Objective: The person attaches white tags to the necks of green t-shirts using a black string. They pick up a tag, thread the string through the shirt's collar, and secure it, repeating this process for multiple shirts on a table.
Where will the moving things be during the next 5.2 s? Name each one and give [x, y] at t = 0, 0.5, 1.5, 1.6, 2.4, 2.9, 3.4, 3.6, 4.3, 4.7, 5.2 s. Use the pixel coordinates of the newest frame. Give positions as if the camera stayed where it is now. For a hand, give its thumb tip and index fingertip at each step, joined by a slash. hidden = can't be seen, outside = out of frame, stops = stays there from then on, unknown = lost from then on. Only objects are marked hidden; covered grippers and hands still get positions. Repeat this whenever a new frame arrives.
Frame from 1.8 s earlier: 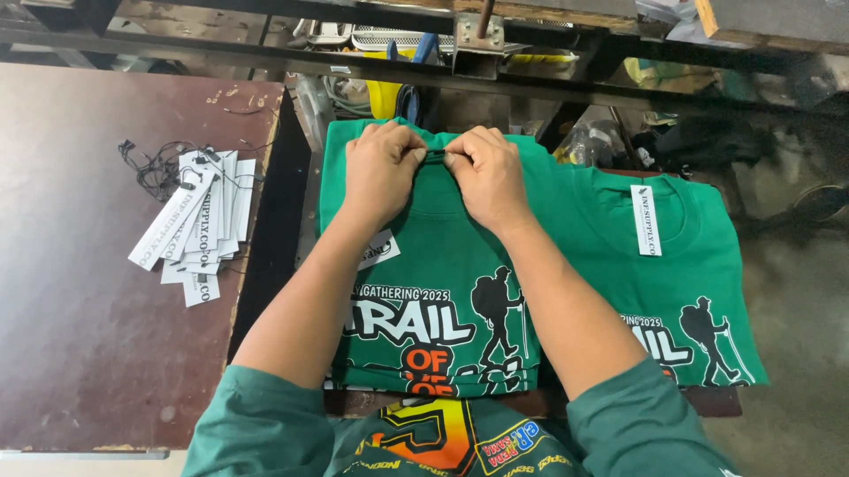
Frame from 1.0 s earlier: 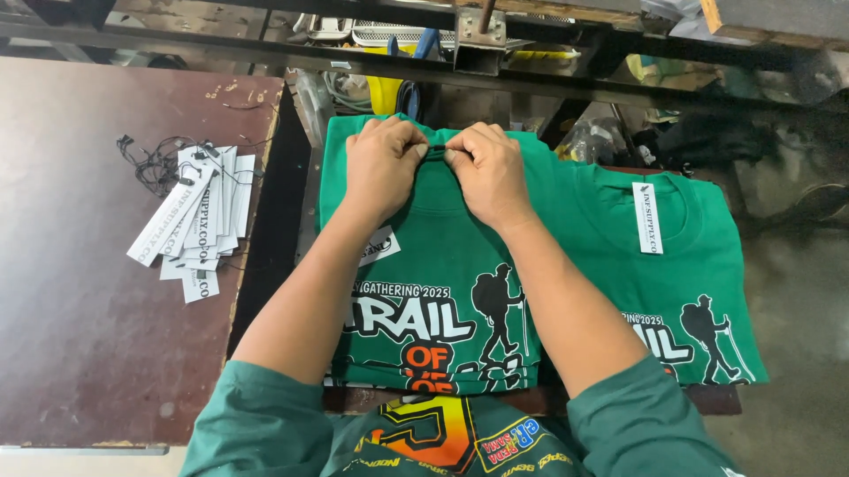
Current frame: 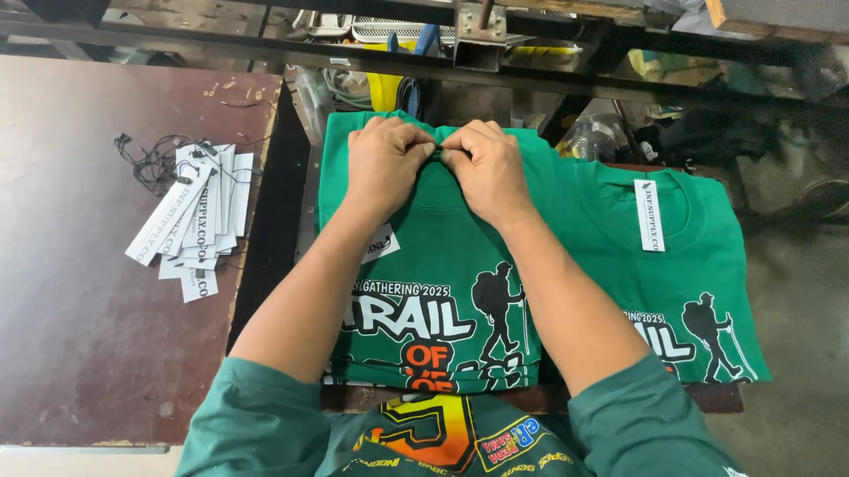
white hang tag with black string: [378, 244] [374, 245] [373, 243] [370, 244] [367, 243] [362, 247] [377, 226] [406, 202] [413, 164] [409, 172] [415, 179]
folded green printed t-shirt: [430, 245] [429, 246] [429, 245] [428, 245] [431, 246] [433, 246] [432, 248] [430, 246] [444, 256] [444, 256] [443, 263]
left hand: [432, 148]/[430, 147] [421, 148]/[421, 143] [431, 138]/[430, 138] [425, 135]/[430, 134] [428, 139]/[432, 136] [424, 151]/[428, 146] [439, 133]/[439, 131] [434, 138]/[435, 138] [522, 228]/[506, 212] [530, 370]/[531, 353] [529, 364]/[522, 359]
right hand: [442, 152]/[446, 152] [442, 151]/[443, 150] [447, 148]/[452, 149] [450, 150]/[451, 150] [455, 147]/[453, 144] [445, 149]/[445, 146] [532, 132]/[531, 130] [590, 150]/[586, 152] [589, 197]/[592, 199] [585, 211]/[573, 201] [590, 219]/[586, 199]

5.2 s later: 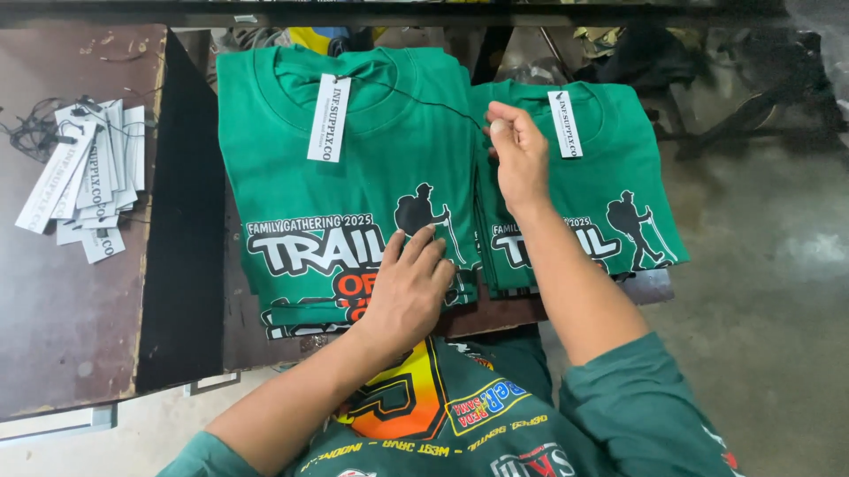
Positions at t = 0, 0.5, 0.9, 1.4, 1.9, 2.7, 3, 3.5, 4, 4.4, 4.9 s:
white hang tag with black string: [329, 118] [329, 117] [330, 115] [330, 115] [444, 77] [554, 134] [568, 128] stops
folded green printed t-shirt: [349, 179] [346, 172] [352, 172] [363, 169] [493, 130] [573, 183] [573, 168] stops
white hang tag with black string: [54, 176] [54, 176] [54, 176] [54, 176] [54, 176] [54, 176] [54, 176] [44, 177] [33, 178] outside outside
left hand: [451, 268]/[446, 265] [382, 254]/[396, 258] [430, 270]/[432, 262] [377, 287]/[391, 230] [480, 221]/[500, 195] [580, 293]/[571, 243] [428, 158]/[407, 108] [84, 137]/[68, 146] [66, 153]/[56, 129] outside [53, 124]/[63, 127]
right hand: [497, 125]/[491, 107] [490, 122]/[488, 99] [448, 126]/[468, 85] [459, 128]/[486, 84] [575, 73]/[614, 15] [660, 149]/[666, 113] [619, 98]/[619, 56] [201, 80]/[178, 58] [181, 110]/[160, 95] [151, 113]/[133, 95] [147, 181]/[123, 168]

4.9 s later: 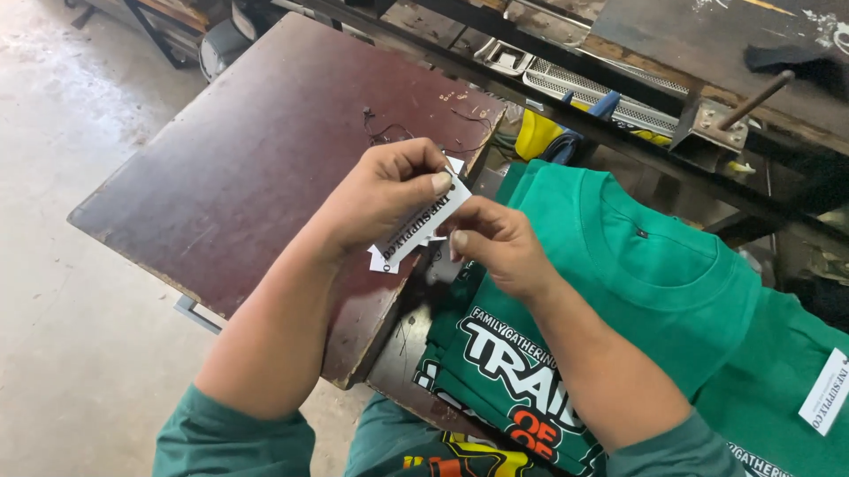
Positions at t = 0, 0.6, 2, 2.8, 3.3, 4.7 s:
white hang tag with black string: [423, 221] [415, 220] [439, 195] [627, 300] [624, 317] [571, 291]
left hand: [449, 188]/[451, 191] [446, 182]/[450, 183] [436, 140]/[426, 152] [674, 302]/[695, 246] [646, 253]/[666, 208] [634, 223]/[628, 218]
right hand: [450, 238]/[441, 219] [439, 234]/[446, 173] [524, 203]/[524, 214] [688, 287]/[698, 266] [691, 246]/[693, 233] [659, 219]/[665, 224]

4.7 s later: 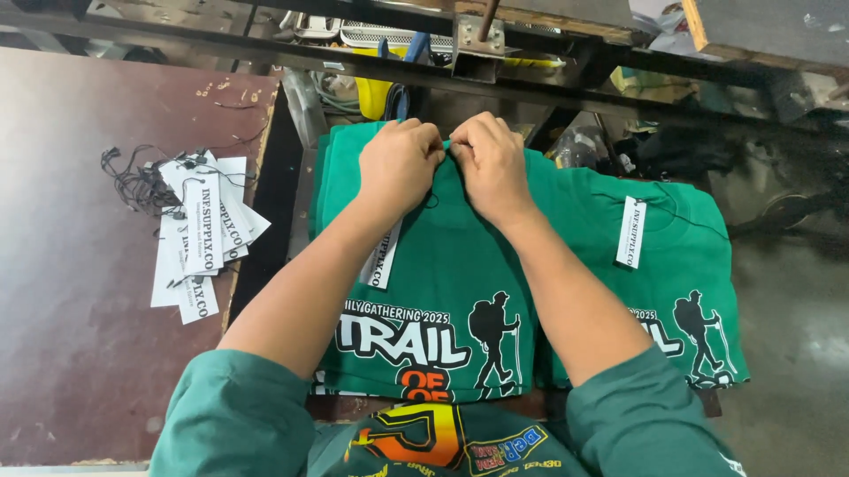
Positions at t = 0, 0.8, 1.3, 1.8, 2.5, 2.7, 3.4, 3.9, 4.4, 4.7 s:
right hand: [453, 145]/[458, 148] [458, 162]/[463, 162] stops

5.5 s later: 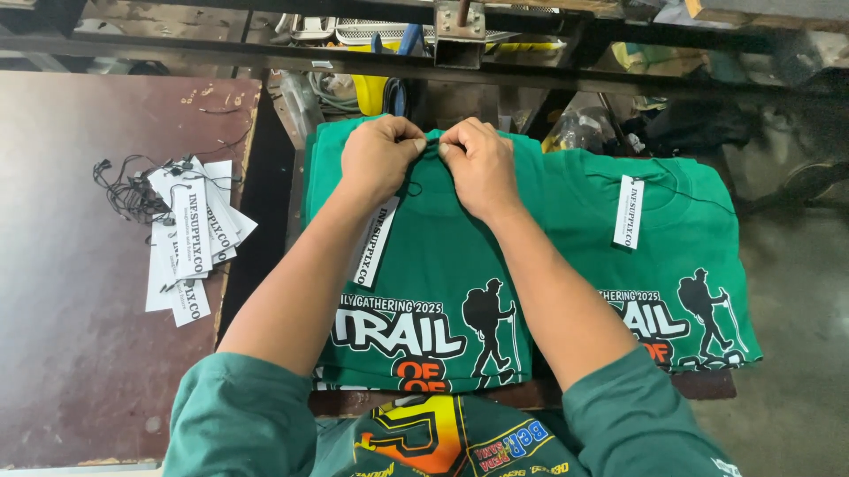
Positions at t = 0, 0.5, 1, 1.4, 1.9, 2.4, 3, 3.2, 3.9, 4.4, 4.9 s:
right hand: [440, 148]/[444, 151] [439, 149]/[443, 150] [441, 149]/[443, 152] [444, 149]/[445, 152] [444, 149]/[446, 153] [443, 149]/[445, 152] [441, 149]/[443, 152] [441, 149]/[443, 152] [441, 147]/[443, 141] [436, 130]/[435, 136] [437, 139]/[440, 141]

